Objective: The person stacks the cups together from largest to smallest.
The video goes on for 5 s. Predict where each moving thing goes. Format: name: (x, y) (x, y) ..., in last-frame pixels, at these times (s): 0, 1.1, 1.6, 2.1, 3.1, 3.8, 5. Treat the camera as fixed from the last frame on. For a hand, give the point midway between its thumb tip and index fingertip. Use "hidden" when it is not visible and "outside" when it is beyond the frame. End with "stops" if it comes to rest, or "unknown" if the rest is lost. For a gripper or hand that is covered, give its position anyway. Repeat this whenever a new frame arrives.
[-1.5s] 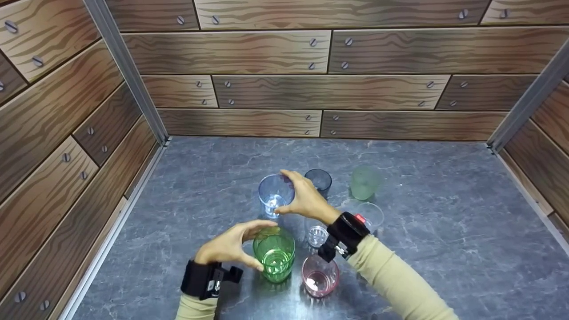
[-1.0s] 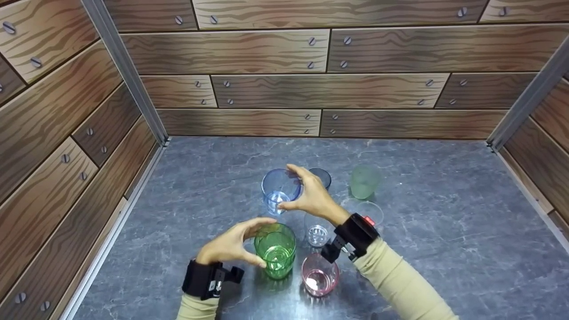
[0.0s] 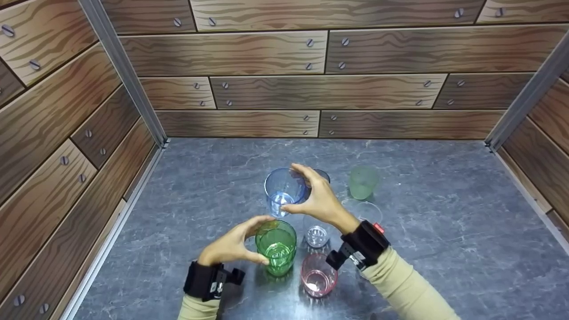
blue transparent cup: (284, 191) (285, 196) (285, 201) (285, 205) (283, 212) (282, 216) (280, 225)
right hand: (295, 190) (295, 195) (296, 199) (296, 203) (294, 210) (293, 215) (291, 223)

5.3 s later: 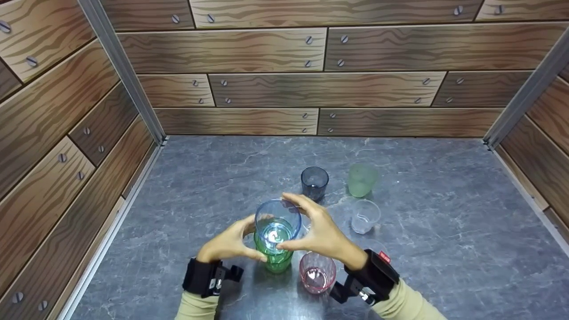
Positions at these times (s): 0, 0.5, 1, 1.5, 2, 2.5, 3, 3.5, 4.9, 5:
right hand: (288, 222) (288, 224) (286, 226) (285, 227) (284, 228) (284, 229) (287, 228) (298, 232) (319, 257) (320, 257)

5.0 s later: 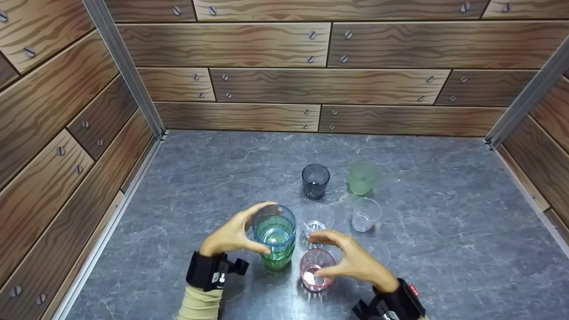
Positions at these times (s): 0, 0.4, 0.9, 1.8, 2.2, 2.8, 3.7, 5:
pink transparent cup: (317, 269) (317, 269) (317, 270) (318, 269) (317, 268) (316, 262) (317, 259) (320, 252)
right hand: (320, 255) (322, 261) (325, 268) (325, 270) (324, 268) (324, 263) (324, 259) (326, 253)

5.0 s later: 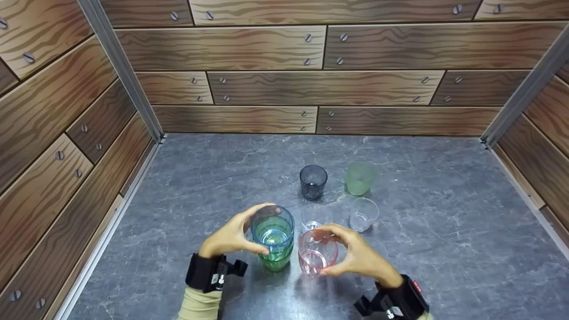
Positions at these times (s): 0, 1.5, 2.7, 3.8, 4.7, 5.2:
pink transparent cup: (317, 252) (319, 244) (319, 235) (317, 228) (315, 221) (309, 217)
right hand: (324, 253) (327, 244) (327, 235) (325, 228) (321, 222) (316, 218)

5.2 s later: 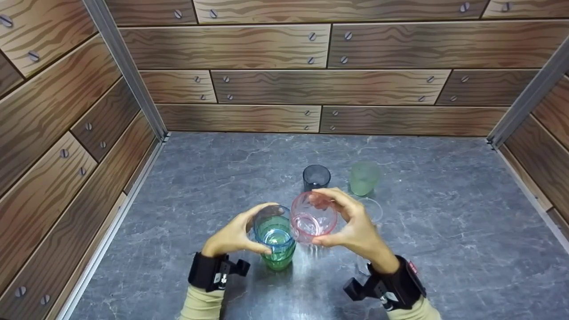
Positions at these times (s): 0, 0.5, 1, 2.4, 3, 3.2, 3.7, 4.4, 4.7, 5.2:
pink transparent cup: (312, 217) (304, 213) (298, 214) (287, 215) (284, 217) (283, 218) (280, 221) (279, 223) (278, 225) (276, 227)
right hand: (319, 218) (311, 214) (306, 214) (295, 216) (292, 216) (293, 216) (291, 219) (288, 221) stops

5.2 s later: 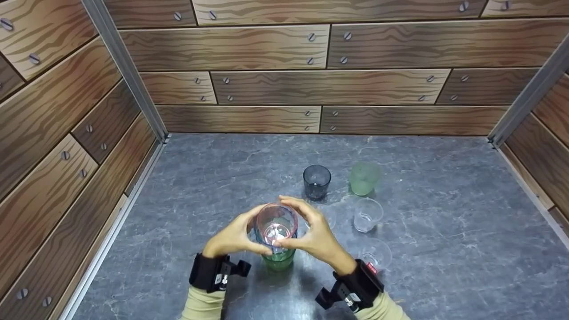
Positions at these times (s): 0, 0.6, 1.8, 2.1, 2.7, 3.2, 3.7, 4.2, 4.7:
right hand: (287, 224) (285, 226) (287, 227) (288, 227) (300, 218) (317, 207) (324, 210) (324, 218) (325, 222)

